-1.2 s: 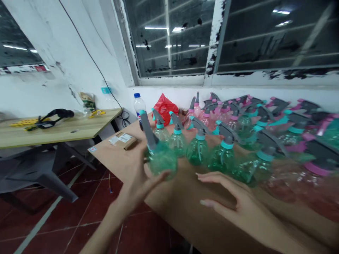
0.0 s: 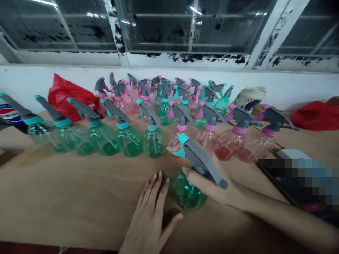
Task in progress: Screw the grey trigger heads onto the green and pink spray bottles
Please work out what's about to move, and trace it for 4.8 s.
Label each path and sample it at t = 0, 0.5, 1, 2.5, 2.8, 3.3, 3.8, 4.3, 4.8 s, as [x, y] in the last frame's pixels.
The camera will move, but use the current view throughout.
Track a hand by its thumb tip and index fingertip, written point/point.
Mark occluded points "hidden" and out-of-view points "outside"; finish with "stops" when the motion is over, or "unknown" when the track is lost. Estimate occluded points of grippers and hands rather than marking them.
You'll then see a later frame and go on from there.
green spray bottle with grey trigger head: [192, 179] [192, 173] [190, 170] [187, 152] [187, 151] stops
left hand: [176, 210]/[169, 181] [176, 206]/[174, 178] [168, 199]/[171, 175] [170, 179]/[176, 168] [170, 177]/[175, 168] [170, 177]/[176, 165] [171, 177]/[176, 165] [171, 177]/[176, 167] [170, 177]/[176, 164]
right hand: [188, 171]/[178, 161] [187, 166]/[178, 158] [177, 158]/[174, 153] [176, 145]/[173, 140] [177, 142]/[178, 144] [178, 144]/[174, 137] [178, 145]/[174, 140] [179, 145]/[179, 144] [179, 146]/[176, 140]

